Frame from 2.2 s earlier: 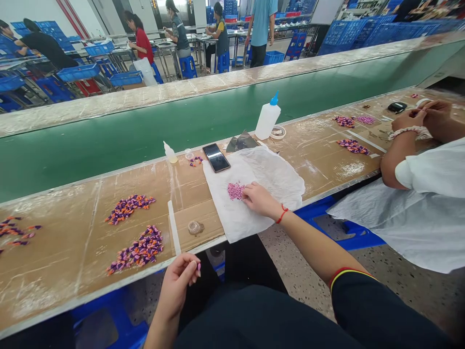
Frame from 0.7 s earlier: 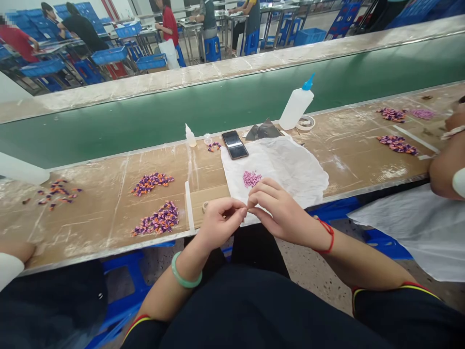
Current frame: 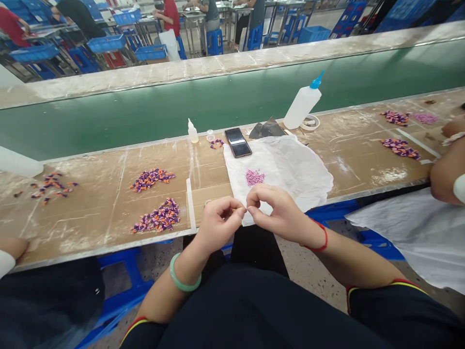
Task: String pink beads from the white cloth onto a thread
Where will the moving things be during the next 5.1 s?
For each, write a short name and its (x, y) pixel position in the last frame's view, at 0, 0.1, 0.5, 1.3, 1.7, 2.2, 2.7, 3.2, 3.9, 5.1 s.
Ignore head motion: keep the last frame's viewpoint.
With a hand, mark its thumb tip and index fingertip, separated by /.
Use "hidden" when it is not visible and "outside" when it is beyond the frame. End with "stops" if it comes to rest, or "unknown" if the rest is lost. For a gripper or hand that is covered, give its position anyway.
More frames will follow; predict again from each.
small purple and orange piece: hidden (239, 212) (205, 228) (201, 227) (205, 222) (208, 225) (208, 226) (210, 225) (173, 175) (173, 175)
left hand: (246, 209)/(241, 217) (243, 208)/(238, 216) (204, 223)/(201, 229) (198, 225)/(195, 228) (194, 225)/(194, 226) (200, 231)/(197, 230) (201, 231)/(199, 230) (203, 229)/(200, 229) (158, 198)/(159, 198) (192, 193)/(186, 194)
right hand: (251, 207)/(256, 214) (249, 206)/(254, 212) (224, 200)/(225, 204) (213, 202)/(216, 204) (200, 221)/(207, 223) (208, 225)/(214, 231) (210, 226)/(216, 233) (210, 224)/(214, 234) (258, 190)/(257, 194) (263, 189)/(262, 193)

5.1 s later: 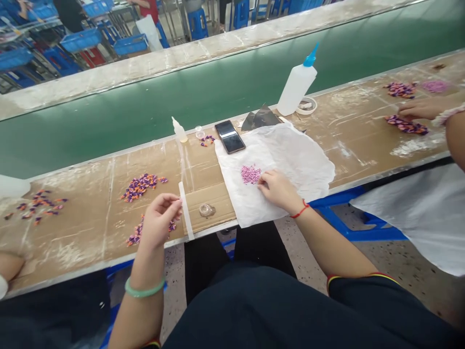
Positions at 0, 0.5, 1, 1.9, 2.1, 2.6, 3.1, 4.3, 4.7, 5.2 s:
small purple and orange piece: hidden (229, 220) (251, 225) (246, 220) (241, 224) (241, 223) (240, 223) (200, 225) (198, 233) (197, 232)
left hand: (184, 201)/(178, 202) (231, 214)/(227, 220) (257, 218)/(256, 198) (250, 213)/(241, 217) (247, 209)/(240, 216) (241, 214)/(239, 221) (245, 215)/(237, 223) (205, 224)/(200, 226) (202, 232)/(199, 233) (200, 233)/(197, 234)
right hand: (261, 185)/(261, 189) (256, 185)/(259, 190) (253, 198)/(256, 203) (248, 211)/(249, 216) (245, 209)/(245, 214) (247, 214)/(249, 222) (247, 215)/(250, 223) (226, 208)/(229, 212) (214, 204)/(217, 208) (211, 205)/(215, 209)

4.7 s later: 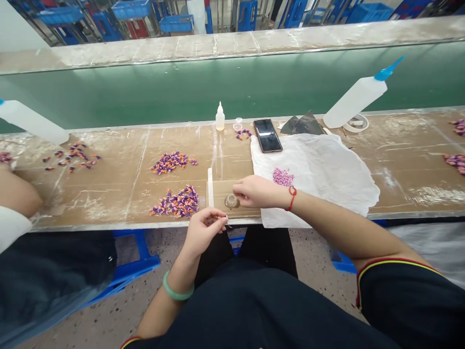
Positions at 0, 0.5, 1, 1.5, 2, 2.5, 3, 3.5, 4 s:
small purple and orange piece: (226, 219) (225, 218) (229, 214) (241, 221) (244, 224) (241, 224) (233, 210) hidden hidden
left hand: (232, 219)/(225, 220) (229, 220)/(223, 220) (232, 218)/(226, 215) (245, 228)/(237, 222) (250, 232)/(240, 227) (248, 232)/(238, 226) (239, 215)/(230, 210) (176, 179)/(177, 179) (184, 164)/(185, 166)
right hand: (241, 197)/(244, 200) (238, 197)/(242, 201) (237, 210)/(244, 210) (247, 222)/(250, 226) (250, 225)/(251, 230) (248, 224)/(254, 233) (254, 197)/(250, 203) (279, 184)/(274, 195) (289, 186)/(283, 194)

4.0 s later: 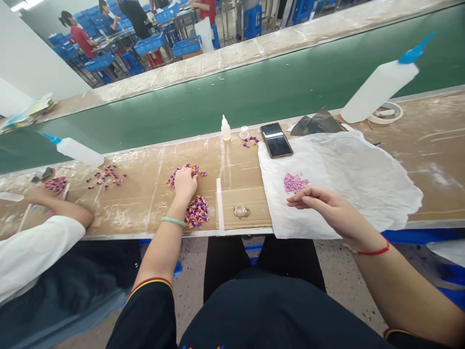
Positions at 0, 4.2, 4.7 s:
left hand: (194, 175)/(195, 177) (280, 237)/(274, 237) (286, 244)/(283, 250)
right hand: (297, 194)/(294, 202) (275, 233)/(280, 237) (299, 244)/(302, 253)

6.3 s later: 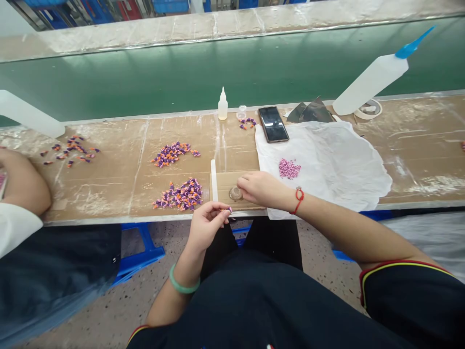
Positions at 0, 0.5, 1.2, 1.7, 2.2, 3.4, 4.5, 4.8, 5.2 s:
small purple and orange piece: (230, 209) (235, 206) (254, 217) (256, 220) (247, 221) (236, 223) hidden hidden hidden
left hand: (233, 211)/(229, 211) (238, 210)/(231, 206) (257, 222)/(251, 218) (259, 225)/(254, 222) (253, 229)/(246, 223) (241, 232)/(233, 224) (153, 188)/(155, 187) (157, 171)/(159, 169) (159, 168)/(157, 169)
right hand: (241, 190)/(244, 193) (241, 196)/(248, 201) (262, 218)/(264, 225) (265, 221)/(265, 229) (256, 221)/(251, 229) (247, 218)/(249, 232) (275, 192)/(271, 197) (277, 194)/(273, 198) unknown

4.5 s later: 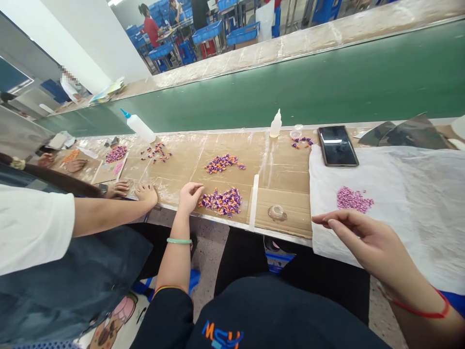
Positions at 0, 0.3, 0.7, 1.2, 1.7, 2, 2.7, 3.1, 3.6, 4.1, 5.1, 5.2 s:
small purple and orange piece: hidden hidden hidden (231, 187) (287, 235) (282, 234) (336, 256) (341, 255) (336, 254) (337, 256) (326, 253) (324, 251)
left hand: (203, 187)/(204, 187) (208, 174)/(209, 173) (209, 172)/(208, 173) (231, 187)/(227, 185) (290, 237)/(279, 232) (288, 236)/(279, 230) (344, 251)/(343, 248) (357, 251)/(341, 253) (352, 245)/(330, 251) (346, 246)/(335, 254) (330, 248)/(338, 231) (327, 247)/(336, 232)

